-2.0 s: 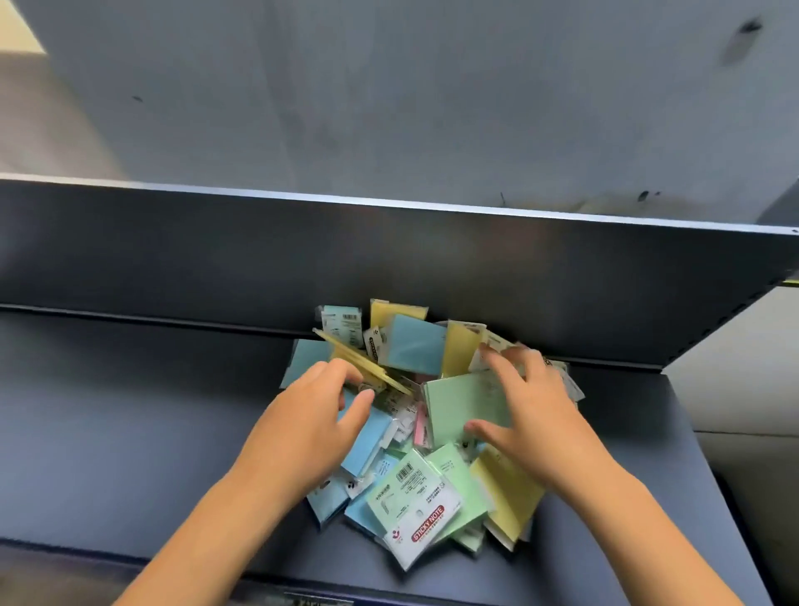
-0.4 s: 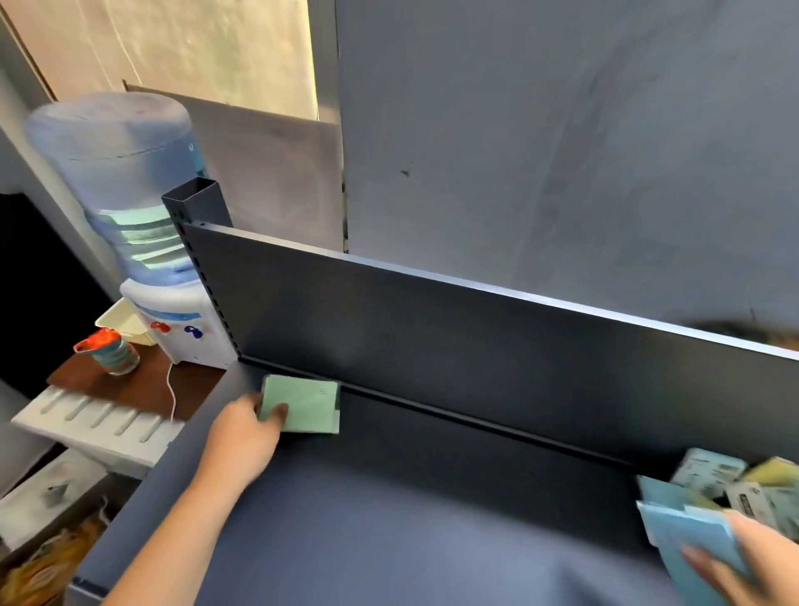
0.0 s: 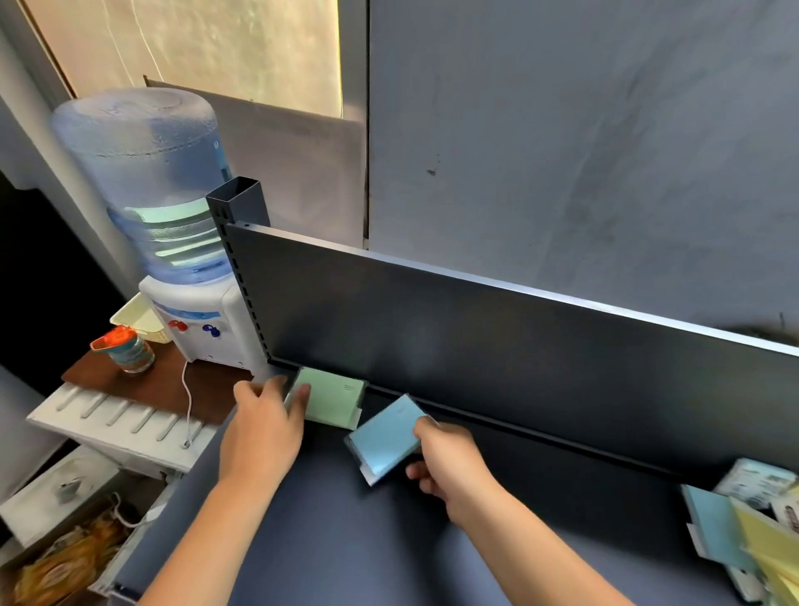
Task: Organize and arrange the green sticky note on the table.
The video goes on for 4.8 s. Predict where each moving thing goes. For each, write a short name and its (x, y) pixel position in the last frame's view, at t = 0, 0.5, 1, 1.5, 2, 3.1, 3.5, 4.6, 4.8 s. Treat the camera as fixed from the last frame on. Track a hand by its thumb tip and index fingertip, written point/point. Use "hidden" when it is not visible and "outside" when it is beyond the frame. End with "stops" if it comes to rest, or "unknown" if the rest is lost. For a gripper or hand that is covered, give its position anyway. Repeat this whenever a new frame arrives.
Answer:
blue sticky note pack: (388, 437) (412, 419) (399, 415) (382, 414) stops
yellow sticky note pack: (768, 535) (768, 535) (768, 535) (768, 535) (778, 556) outside outside (486, 442) (494, 445)
large pink sticky note pack: hidden hidden hidden outside outside outside outside (565, 471) (568, 475)
left hand: (304, 389)/(284, 384) (321, 432)/(328, 406) (410, 441)/(418, 418) (749, 590)/(765, 538) (762, 579)/(790, 561) outside (791, 542)/(780, 536) (454, 497)/(465, 477) (471, 498)/(478, 470)
right hand: (422, 432)/(408, 438) (431, 436)/(426, 446) (480, 440)/(511, 476) outside outside outside outside (564, 496)/(552, 460) (579, 504)/(569, 457)

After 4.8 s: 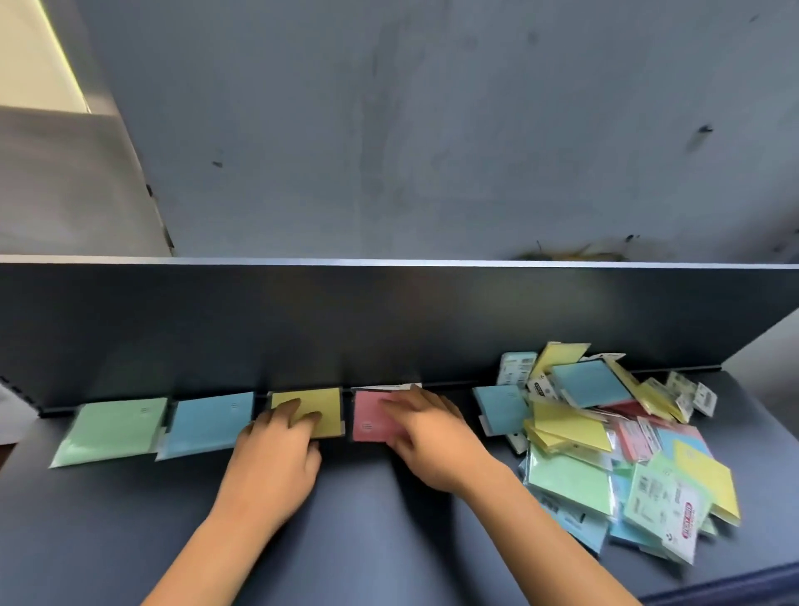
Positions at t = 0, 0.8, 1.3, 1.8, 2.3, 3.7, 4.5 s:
yellow sticky note pack: (308, 412) (369, 418) (369, 418) hidden hidden hidden hidden
yellow sticky note pack: (572, 425) (548, 429) (444, 435) (304, 420) (292, 414) stops
small yellow sticky note pack: (544, 439) (540, 434) (538, 431) (408, 390) (304, 410) stops
small blue sticky note pack: (502, 409) (502, 409) (502, 409) (502, 409) (502, 409) (506, 406) (188, 418)
blue sticky note pack: (591, 384) (591, 384) (591, 384) (591, 384) (591, 384) (557, 386) (334, 380)
left hand: (301, 468)/(306, 440) (553, 411)/(542, 425) (442, 439)/(421, 425) (276, 423)/(260, 418) (247, 418)/(267, 395) (499, 417)/(501, 390) (160, 458)/(165, 424)
right hand: (392, 434)/(382, 398) (601, 441)/(584, 431) (560, 443)/(548, 435) (434, 398)/(411, 383) (323, 414)/(298, 414) (581, 390)/(562, 378) (349, 389)/(331, 377)

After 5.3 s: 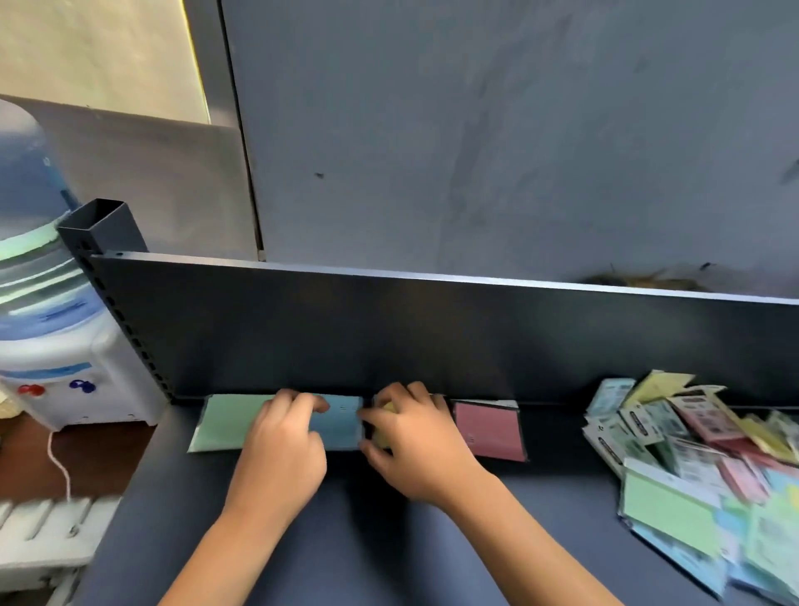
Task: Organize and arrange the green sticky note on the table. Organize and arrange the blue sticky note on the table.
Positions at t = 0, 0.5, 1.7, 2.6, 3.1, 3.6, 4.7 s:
small blue sticky note pack: hidden hidden (605, 413) (310, 408) (308, 411) stops
small pink sticky note pack: hidden hidden (706, 404) (473, 421) stops
green labelled sticky note pack: (617, 445) (617, 445) (617, 445) (617, 445) (620, 443) (623, 441) (494, 402)
small green sticky note pack: hidden hidden hidden (665, 429) (665, 429) (654, 420) (559, 369)
left hand: (298, 443)/(321, 413) (585, 470)/(586, 453) (600, 416)/(602, 432) (302, 411)/(290, 402) (351, 416)/(341, 395) (620, 434)/(589, 429) (478, 385)/(487, 385)
right hand: (366, 443)/(364, 418) (675, 415)/(667, 408) (721, 394)/(721, 396) (486, 436)/(469, 426) (580, 418)/(578, 418) (648, 424)/(670, 417) (563, 388)/(560, 360)

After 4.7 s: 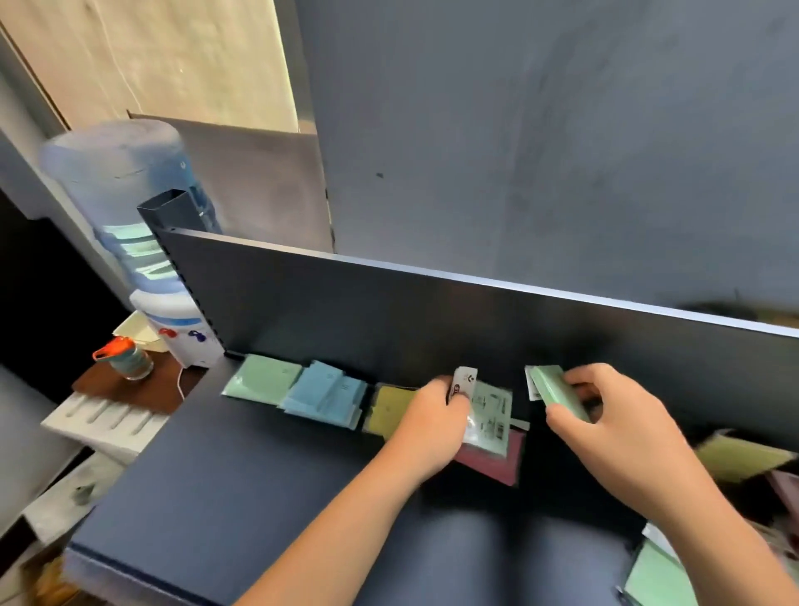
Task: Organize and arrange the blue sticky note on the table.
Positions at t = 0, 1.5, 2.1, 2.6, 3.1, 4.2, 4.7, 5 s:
green labelled sticky note pack: (483, 414) (249, 371) (240, 380) (240, 380) (240, 380) (240, 380) (240, 380) hidden
small green sticky note pack: (556, 392) (265, 376) stops
small blue labelled sticky note pack: (651, 443) (651, 443) (651, 443) (627, 452) (394, 398) (323, 383) stops
yellow sticky note pack: (742, 457) (742, 457) (719, 459) (705, 463) (580, 422) (412, 379) (404, 412) (391, 412)
left hand: (463, 391)/(478, 394) (232, 357)/(249, 342) (553, 436)/(565, 403) (606, 469)/(609, 464) (383, 409)/(388, 415) (298, 392)/(298, 377) (378, 443)/(382, 426) (524, 501)/(521, 498)
right hand: (549, 413)/(561, 382) (244, 396)/(279, 373) (728, 481)/(739, 459) (775, 495)/(736, 467) (621, 435)/(625, 426) (420, 396)/(417, 404) (433, 409)/(456, 394) (603, 480)/(605, 478)

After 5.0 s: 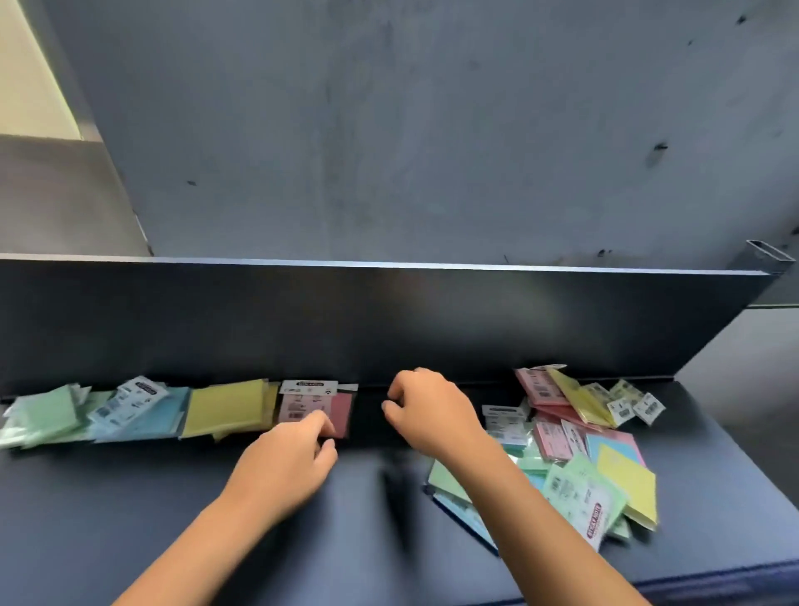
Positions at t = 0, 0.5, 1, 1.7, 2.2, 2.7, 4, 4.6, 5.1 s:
green sticky note pack with white header: (447, 480) (481, 478) (467, 482) (288, 455) (42, 418) (33, 416) (38, 411) stops
small blue sticky note pack: (506, 425) (501, 426) (499, 419) (351, 368) (194, 374) (133, 386) (128, 396) stops
blue labelled sticky note pack: (464, 519) (464, 519) (464, 519) (464, 519) (464, 519) (464, 519) (464, 519) (494, 499) (421, 477)
blue labelled sticky note pack: hidden hidden hidden hidden hidden hidden (464, 454) (472, 464) (477, 472)
left hand: (330, 438)/(328, 437) (482, 487)/(472, 428) (456, 457)/(455, 458) (256, 443)/(267, 445) outside/(18, 411) outside/(8, 398) (260, 428)/(268, 406) (489, 533)/(502, 468) (456, 518)/(416, 464)
right hand: (387, 402)/(392, 402) (536, 437)/(509, 411) (520, 424)/(516, 424) (373, 371)/(364, 379) (195, 395)/(193, 395) (123, 393)/(138, 407) (299, 423)/(328, 401) (538, 442)/(510, 432) (462, 464)/(477, 439)

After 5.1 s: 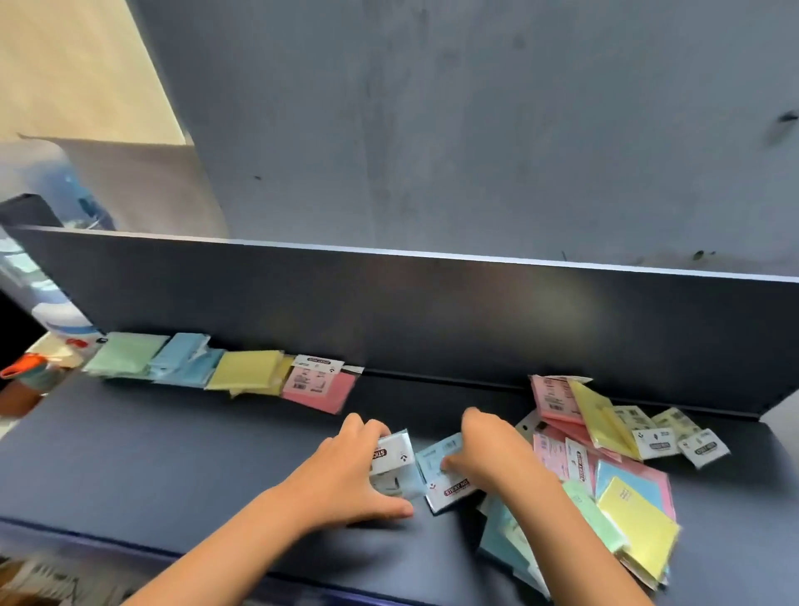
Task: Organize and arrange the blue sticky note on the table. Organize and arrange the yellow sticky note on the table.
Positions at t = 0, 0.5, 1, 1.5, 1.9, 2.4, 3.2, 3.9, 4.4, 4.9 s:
blue labelled sticky note pack: (393, 465) (187, 394) (148, 348) (153, 352) hidden hidden hidden hidden hidden hidden
blue labelled sticky note pack: (447, 472) (280, 359) (162, 315) (175, 343) stops
pink labelled sticky note pack: (556, 399) (556, 399) (556, 399) (556, 399) (556, 399) (556, 399) (568, 401) (384, 371) (286, 373) (310, 366)
yellow labelled sticky note pack: (604, 420) (604, 420) (604, 420) (604, 420) (604, 420) (604, 420) (600, 407) (473, 342) (335, 344) (341, 345)
left hand: (410, 512)/(389, 451) (182, 372)/(196, 372) (146, 331)/(159, 323) (131, 326)/(154, 310) (146, 348)/(162, 336) (383, 375)/(401, 363) (559, 406)/(547, 387) (369, 372)/(364, 344) (272, 379)/(267, 358) (303, 366)/(293, 347)
right hand: (444, 463)/(466, 441) (303, 332)/(299, 342) (176, 314)/(171, 314) (185, 355)/(182, 348) (201, 354)/(204, 345) (403, 375)/(405, 367) (598, 429)/(606, 430) (486, 357)/(476, 345) (337, 356)/(321, 345) (342, 357)/(327, 348)

